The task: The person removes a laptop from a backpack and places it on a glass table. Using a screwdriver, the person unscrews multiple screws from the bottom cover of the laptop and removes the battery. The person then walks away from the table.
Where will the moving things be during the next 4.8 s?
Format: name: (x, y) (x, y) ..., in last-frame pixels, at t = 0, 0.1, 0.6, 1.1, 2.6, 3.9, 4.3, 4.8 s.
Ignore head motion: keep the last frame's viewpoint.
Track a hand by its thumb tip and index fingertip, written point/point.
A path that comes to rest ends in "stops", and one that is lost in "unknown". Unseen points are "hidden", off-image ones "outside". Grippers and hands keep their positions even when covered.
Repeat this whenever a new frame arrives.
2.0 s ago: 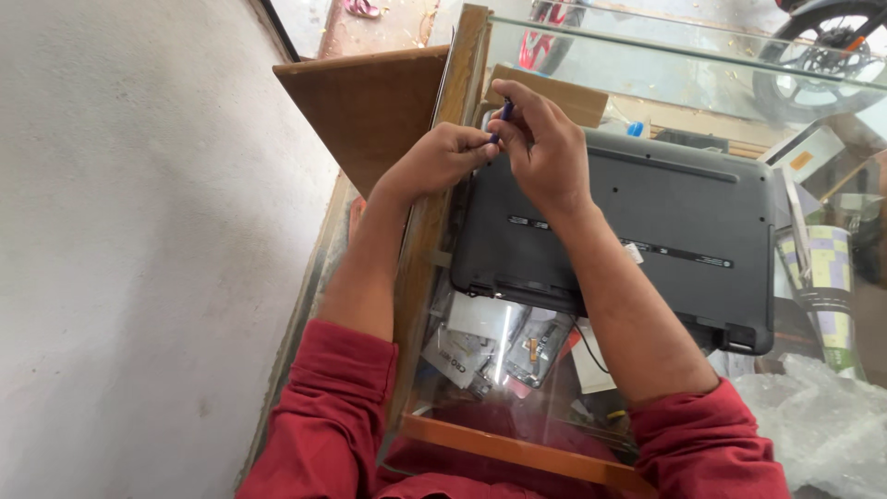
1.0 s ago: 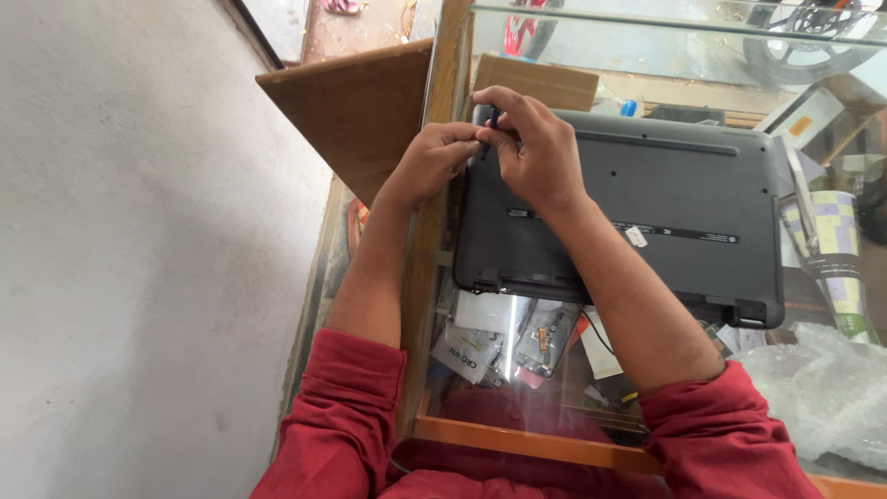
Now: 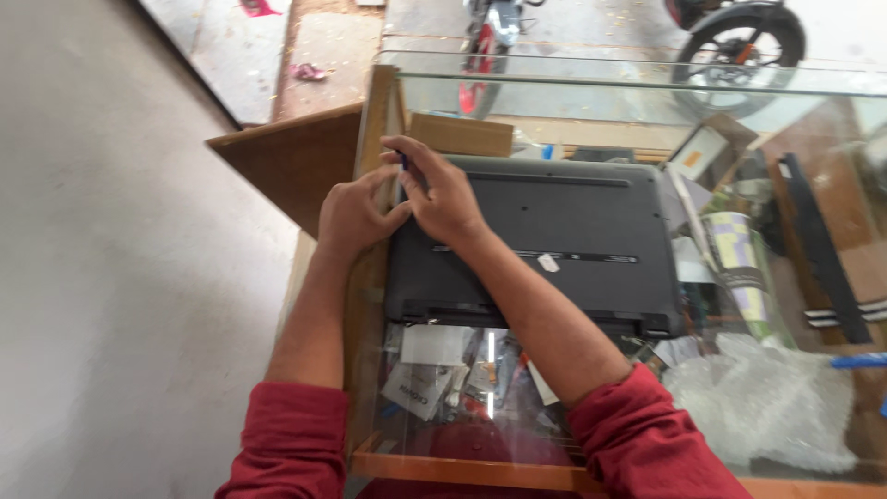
blue precision screwdriver: (403, 165) (411, 169) (416, 176) (398, 196) (411, 191) (419, 185) (429, 181) (442, 167)
left hand: (416, 201)/(403, 168) (420, 202)/(404, 159) (435, 223)/(411, 162) (395, 225)/(382, 207) (412, 237)/(407, 214) (392, 230)/(407, 212) (397, 230)/(405, 202) (416, 214)/(402, 169)
right hand: (407, 175)/(393, 140) (408, 171)/(398, 144) (410, 178)/(398, 153) (382, 199)/(375, 168) (412, 191)/(405, 153) (415, 189)/(410, 147) (425, 180)/(432, 140) (432, 160)/(441, 140)

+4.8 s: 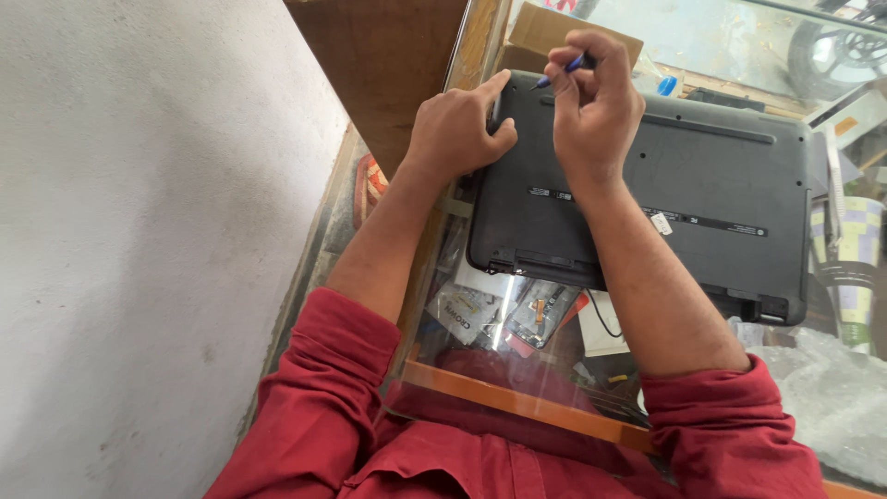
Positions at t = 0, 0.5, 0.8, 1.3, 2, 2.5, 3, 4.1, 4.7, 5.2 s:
blue precision screwdriver: (564, 69) (546, 46) (549, 49) (524, 48) (529, 43) (530, 40) (531, 40) (533, 41) (575, 37) (525, 230)
left hand: (508, 125)/(503, 67) (512, 125)/(513, 72) (512, 127)/(513, 76) (510, 127)/(505, 75) (508, 125)/(506, 75) (510, 125)/(508, 75) (511, 125)/(509, 74) (510, 128)/(509, 76) (500, 114)/(507, 71) (484, 230)/(497, 186)
right hand: (552, 59)/(575, 32) (539, 36)/outside (542, 37)/outside (512, 59)/(511, 2) (526, 37)/outside (520, 39)/outside (532, 37)/outside (524, 39)/outside (579, 34)/outside (529, 217)/(538, 202)

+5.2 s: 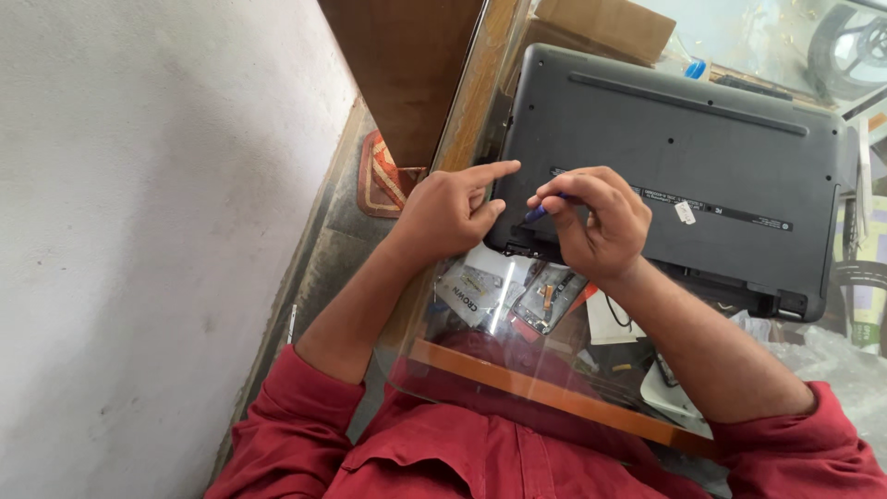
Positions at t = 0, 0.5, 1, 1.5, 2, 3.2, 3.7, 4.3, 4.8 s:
blue precision screwdriver: (543, 209) (525, 218) (493, 216) (491, 207) hidden (546, 209) (523, 222) (526, 212) (534, 205)
left hand: (498, 208)/(513, 164) (496, 231)/(509, 217) (470, 235)/(467, 228) (465, 235)/(448, 235) (491, 248)/(486, 220) (509, 266)/(515, 213) (505, 263)/(497, 216) (509, 266)/(509, 216) (508, 267)/(506, 219)
right hand: (547, 195)/(559, 180) (520, 217)/(531, 205) (485, 237)/(483, 232) (481, 230)/(467, 225) (491, 230)/(490, 206) (519, 221)/(532, 199) (510, 225)/(521, 205) (528, 214)/(530, 180) (524, 220)/(543, 179)

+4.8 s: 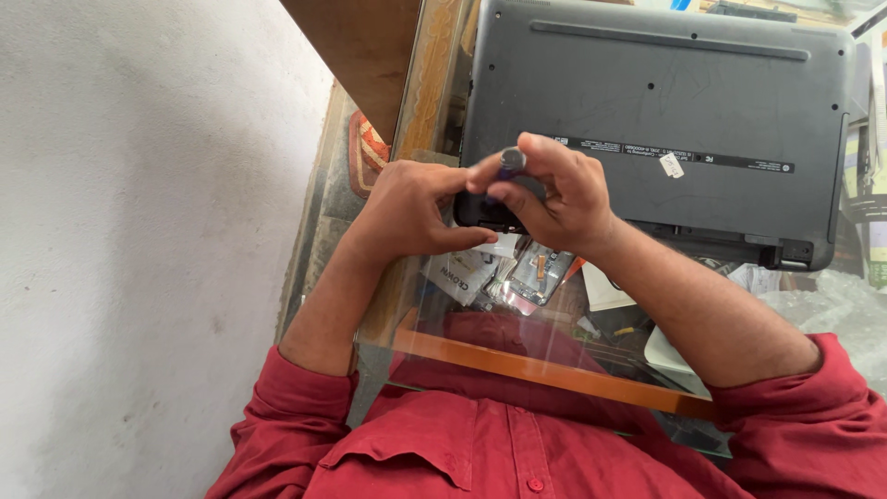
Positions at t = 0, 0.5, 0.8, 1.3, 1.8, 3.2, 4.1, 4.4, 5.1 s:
blue precision screwdriver: (506, 172) (503, 186) (516, 172) (504, 174) (500, 197) (499, 181) (522, 160) (581, 145) (639, 296)
left hand: (492, 240)/(485, 189) (492, 240)/(490, 181) (494, 240)/(494, 181) (491, 238)/(491, 181) (491, 238)/(493, 185) (497, 241)/(488, 189) (493, 242)/(494, 177) (475, 232)/(485, 189) (488, 300)/(500, 265)
right hand: (499, 190)/(510, 143) (491, 201)/(502, 163) (513, 184)/(532, 131) (499, 182)/(507, 151) (485, 214)/(509, 186) (501, 189)/(511, 154) (520, 163)/(544, 101) (566, 157)/(603, 100) (603, 319)/(614, 294)

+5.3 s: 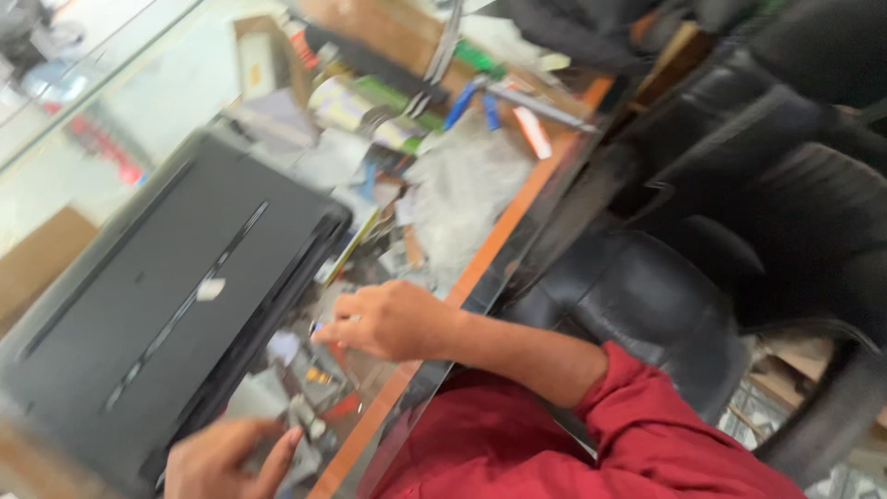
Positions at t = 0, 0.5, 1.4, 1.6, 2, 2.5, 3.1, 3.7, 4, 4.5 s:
blue precision screwdriver: (317, 328) (312, 336) (197, 293) (179, 300) (181, 325) hidden hidden hidden hidden hidden
flat silver metal tweezers: hidden hidden (241, 225) (220, 268) (219, 283) hidden hidden hidden hidden hidden
left hand: (296, 435)/(276, 428) (339, 374)/(304, 364) (224, 307)/(218, 332) (215, 301)/(182, 307) (347, 369)/(330, 353) (437, 389)/(433, 375) outside outside outside outside
right hand: (343, 342)/(319, 338) (317, 350)/(293, 336) (295, 229)/(298, 218) (269, 279)/(264, 254) (322, 342)/(315, 300) (628, 471)/(644, 436) outside outside outside outside

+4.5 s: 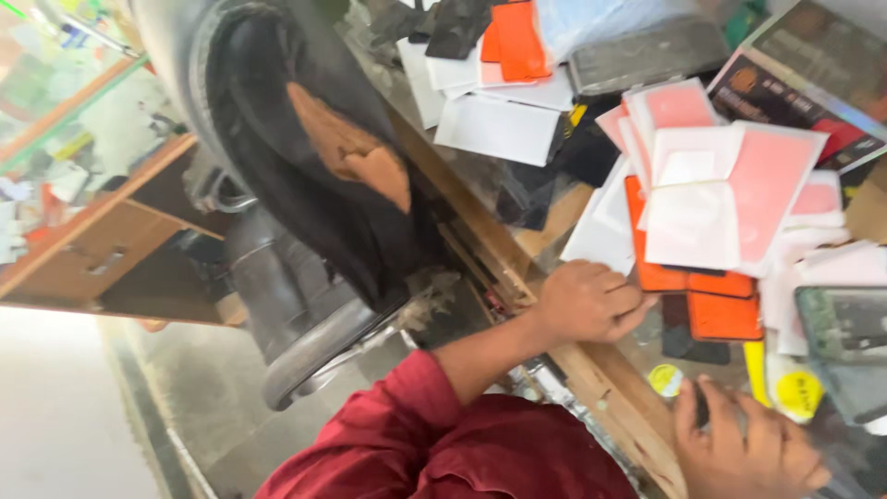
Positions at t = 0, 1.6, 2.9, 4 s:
left hand: (653, 299)/(620, 306) (682, 445)/(679, 434) outside outside
right hand: (697, 384)/(709, 387) outside outside outside

